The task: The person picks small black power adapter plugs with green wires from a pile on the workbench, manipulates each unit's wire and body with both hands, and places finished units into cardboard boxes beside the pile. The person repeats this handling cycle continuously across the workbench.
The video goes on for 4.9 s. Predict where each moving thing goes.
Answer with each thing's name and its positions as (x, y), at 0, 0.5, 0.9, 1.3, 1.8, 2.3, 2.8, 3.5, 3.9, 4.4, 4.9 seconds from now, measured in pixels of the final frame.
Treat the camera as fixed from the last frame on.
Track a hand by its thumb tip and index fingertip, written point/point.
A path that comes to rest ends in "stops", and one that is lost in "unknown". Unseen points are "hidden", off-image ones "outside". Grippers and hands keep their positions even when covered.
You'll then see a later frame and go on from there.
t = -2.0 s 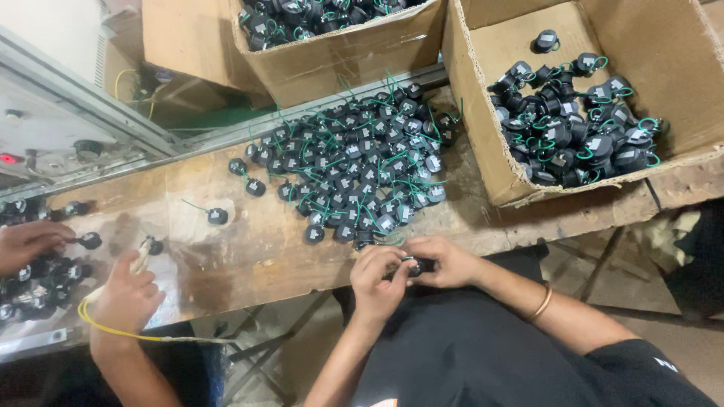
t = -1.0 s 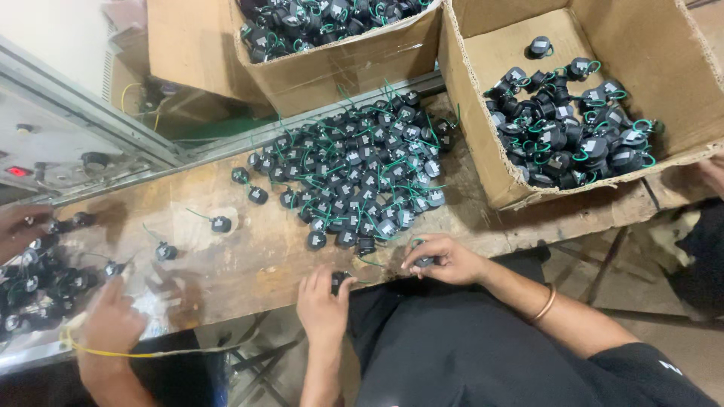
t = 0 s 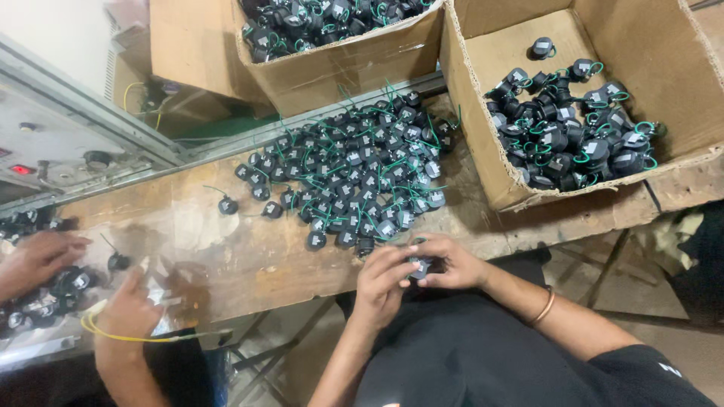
black plug with green wire: (436, 265) (433, 269) (432, 258) (431, 247) (431, 246) (432, 245) (433, 244) hidden hidden hidden hidden
black plug with green wire: (419, 269) (417, 275) (430, 269) (449, 248) (436, 268) (430, 272) (459, 230) (595, 206) hidden hidden hidden
black plug with green wire: (317, 241) (317, 241) (320, 243) (318, 263) (412, 272) (409, 273) (438, 231) (561, 180) hidden hidden hidden
black plug with green wire: (365, 245) (365, 245) (365, 245) (365, 245) (365, 245) (365, 245) (365, 245) (367, 245) (364, 247) (369, 264) (351, 260)
left hand: (406, 274)/(413, 263) (398, 269)/(390, 265) (334, 250)/(319, 243) (334, 254)/(325, 250) (411, 258)/(407, 256) (408, 265)/(391, 261) (341, 259)/(342, 239) (357, 257)/(367, 235) (356, 260)/(365, 238) (367, 278)/(365, 257) (370, 251)/(359, 243)
right hand: (421, 285)/(410, 258) (418, 285)/(411, 265) (412, 286)/(417, 272) (425, 266)/(420, 247) (416, 288)/(409, 260) (409, 291)/(406, 263) (453, 240)/(435, 217) (551, 181)/(569, 159) (550, 156)/(583, 143) (413, 268)/(407, 259) (414, 265)/(402, 229)

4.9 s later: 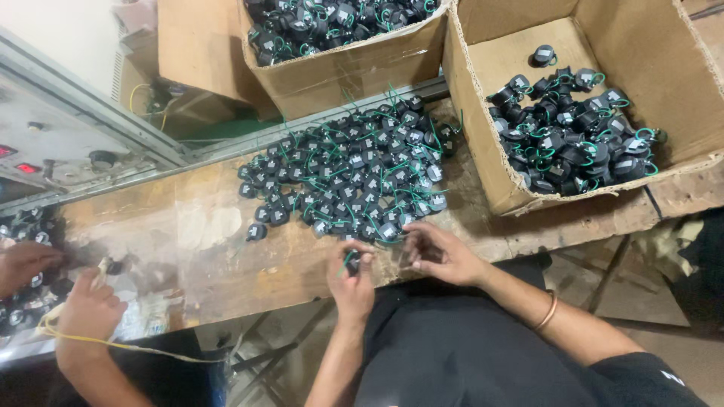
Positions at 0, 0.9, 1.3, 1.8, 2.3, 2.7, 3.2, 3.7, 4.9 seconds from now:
black plug with green wire: (352, 262) (418, 270) (416, 282) (425, 267) (427, 264) (427, 264) (429, 264) (433, 267) hidden
black plug with green wire: (347, 241) (347, 241) (347, 241) (345, 246) (350, 245) (345, 257) (398, 268) (417, 266) (427, 261)
left hand: (371, 253)/(360, 246) (409, 274)/(415, 267) (411, 273)/(402, 272) (354, 246)/(340, 238) (365, 258)/(358, 253) (354, 272)/(353, 259) (394, 275)/(390, 256) (414, 274)/(406, 265) (332, 255)/(335, 245)
right hand: (415, 269)/(403, 232) (419, 285)/(409, 268) (415, 292)/(408, 275) (425, 277)/(405, 259) (419, 272)/(408, 263) (422, 272)/(409, 263) (420, 279)/(405, 253) (415, 282)/(412, 260) (418, 269)/(412, 269)

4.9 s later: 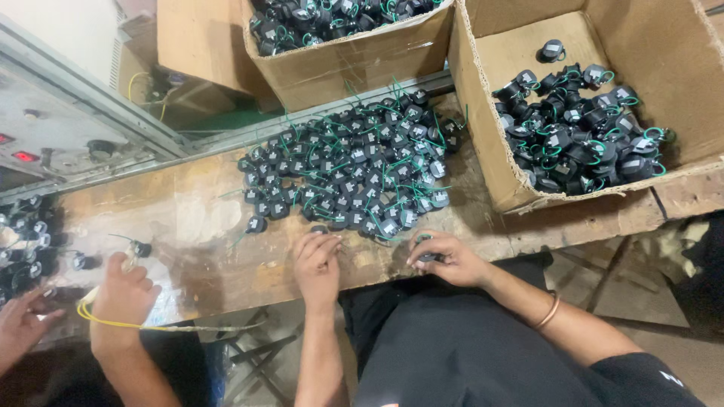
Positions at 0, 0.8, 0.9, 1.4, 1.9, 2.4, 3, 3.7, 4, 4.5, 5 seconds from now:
black plug with green wire: (320, 232) (417, 260) (415, 271) (437, 271) (445, 258) (438, 267) (441, 269) (452, 236) (449, 239) (452, 236) (453, 234)
black plug with green wire: (368, 228) (368, 228) (368, 228) (367, 224) (365, 240) (420, 266) (417, 270) (433, 234) (430, 238) (433, 235) (435, 232)
black plug with green wire: hidden hidden hidden hidden (313, 211) (313, 211) (313, 211) (317, 223) (323, 223) (326, 243) (323, 245)
left hand: (332, 250)/(335, 239) (409, 269)/(402, 261) (414, 267)/(398, 263) (376, 239)/(367, 218) (371, 255)/(374, 245) (410, 254)/(415, 244) (410, 257)/(396, 252) (338, 242)/(330, 231) (331, 237)/(314, 220) (339, 243)/(323, 229) (327, 242)/(325, 236)
right hand: (418, 265)/(412, 265) (417, 280)/(411, 251) (415, 288)/(408, 262) (417, 289)/(424, 271) (419, 277)/(427, 263) (418, 285)/(412, 249) (419, 284)/(410, 259) (440, 251)/(425, 228) (438, 254)/(421, 233) (441, 252)/(425, 230) (441, 247)/(426, 228)

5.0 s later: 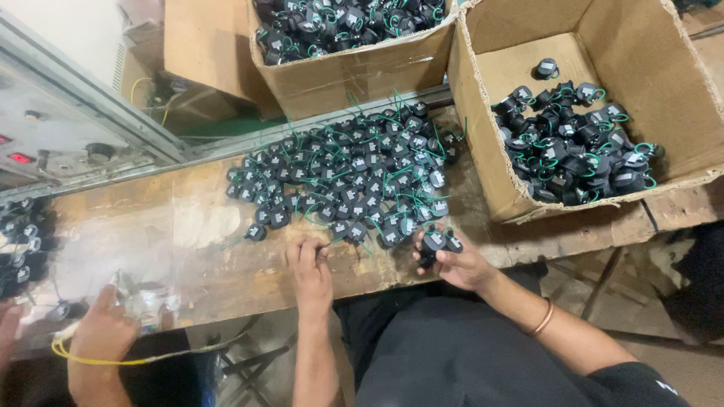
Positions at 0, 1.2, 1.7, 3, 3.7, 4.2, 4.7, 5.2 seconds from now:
black plug with green wire: (452, 243) (450, 260) hidden hidden hidden hidden hidden hidden
black plug with green wire: (433, 241) (432, 255) (603, 175) hidden hidden hidden hidden hidden
black plug with green wire: (320, 253) (417, 270) hidden hidden hidden hidden hidden hidden
black plug with green wire: (339, 230) (339, 230) (339, 230) (410, 270) (423, 268) (432, 271) (430, 269) hidden
black plug with green wire: (356, 232) (356, 232) (356, 232) (356, 232) (366, 233) (416, 269) (412, 267) (421, 267)
left hand: (325, 250)/(323, 244) (402, 269)/(388, 261) (340, 246)/(309, 226) (413, 275)/(398, 274) (369, 246)/(372, 237) (407, 255)/(407, 248) (411, 257)/(399, 258) (396, 234)/(385, 229)
right hand: (439, 256)/(423, 237) (427, 281)/(418, 257) (573, 178)/(613, 137) (411, 290)/(408, 271) (419, 280)/(407, 264) (416, 286)/(406, 256) (411, 285)/(411, 260) (418, 282)/(407, 261)

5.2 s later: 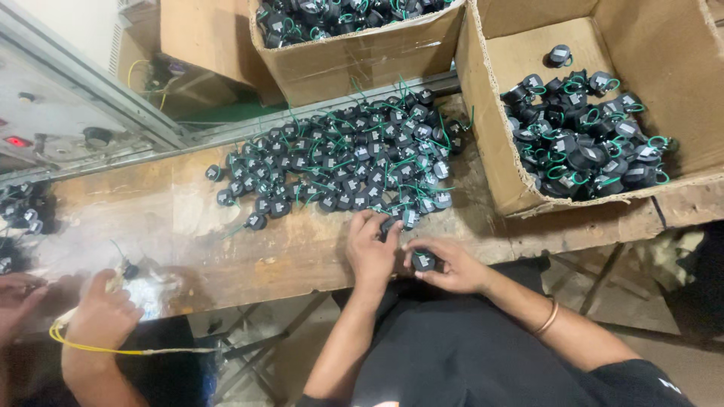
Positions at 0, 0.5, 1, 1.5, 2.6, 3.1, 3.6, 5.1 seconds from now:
black plug with green wire: (423, 260) (430, 253) (434, 245) (442, 266) hidden (425, 253) hidden hidden
black plug with green wire: (388, 227) (380, 247) (391, 263) (427, 266) (441, 256) (441, 255) (440, 261) (447, 243)
black plug with green wire: hidden (344, 201) (344, 201) (344, 201) (348, 231) (341, 237) (419, 261) (428, 236)
black plug with green wire: hidden (328, 203) (328, 203) (328, 203) (332, 214) (324, 225) (325, 228) (414, 252)
left hand: (398, 225)/(386, 219) (393, 247)/(383, 232) (392, 260)/(389, 253) (414, 263)/(420, 253) (359, 225)/(349, 218) (353, 232)/(342, 217) (418, 245)/(413, 236) (406, 237)/(406, 234)
right hand: (419, 273)/(408, 252) (421, 258)/(413, 256) (424, 261)/(415, 242) (419, 286)/(411, 262) (417, 276)/(426, 263) (416, 273)/(414, 254) (412, 278)/(410, 244) (428, 261)/(416, 230)

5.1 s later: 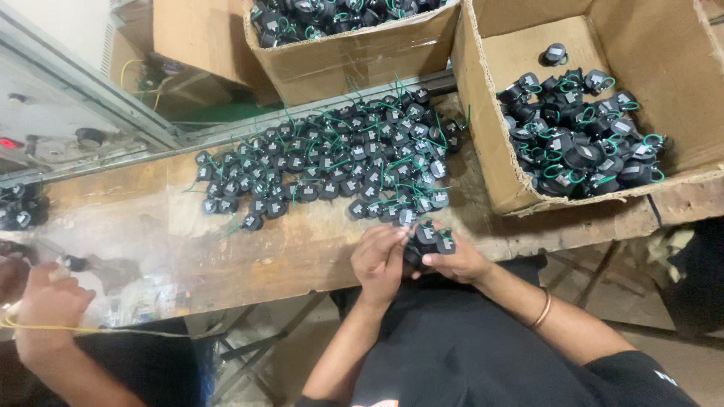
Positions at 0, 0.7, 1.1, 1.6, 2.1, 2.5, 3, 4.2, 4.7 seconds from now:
black plug with green wire: (445, 242) (452, 237) (452, 238) (458, 230) (450, 240) (446, 251) (488, 257) hidden hidden
black plug with green wire: (425, 235) (436, 223) (434, 225) (441, 220) (435, 225) (431, 238) (470, 241) hidden hidden
black plug with green wire: (412, 251) (407, 246) (421, 247) (428, 235) hidden hidden hidden hidden hidden
black plug with green wire: (359, 209) (359, 209) (370, 206) (371, 225) (418, 249) (412, 266) (444, 253) hidden hidden
black plug with green wire: hidden hidden hidden hidden (378, 224) (378, 224) (384, 229) (410, 253) (407, 257)
left hand: (403, 236)/(403, 234) (398, 241)/(390, 248) (388, 229)/(367, 206) (349, 236)/(351, 222) (411, 239)/(412, 231) (411, 256)/(391, 249) (382, 237)/(389, 213) (401, 239)/(406, 228) (410, 246)/(392, 250)
right hand: (426, 260)/(413, 230) (431, 252)/(425, 226) (432, 253)/(423, 227) (444, 236)/(431, 213) (428, 256)/(423, 218) (419, 266)/(416, 239) (457, 263)/(455, 237) (407, 268)/(397, 239) (412, 269)/(401, 245)

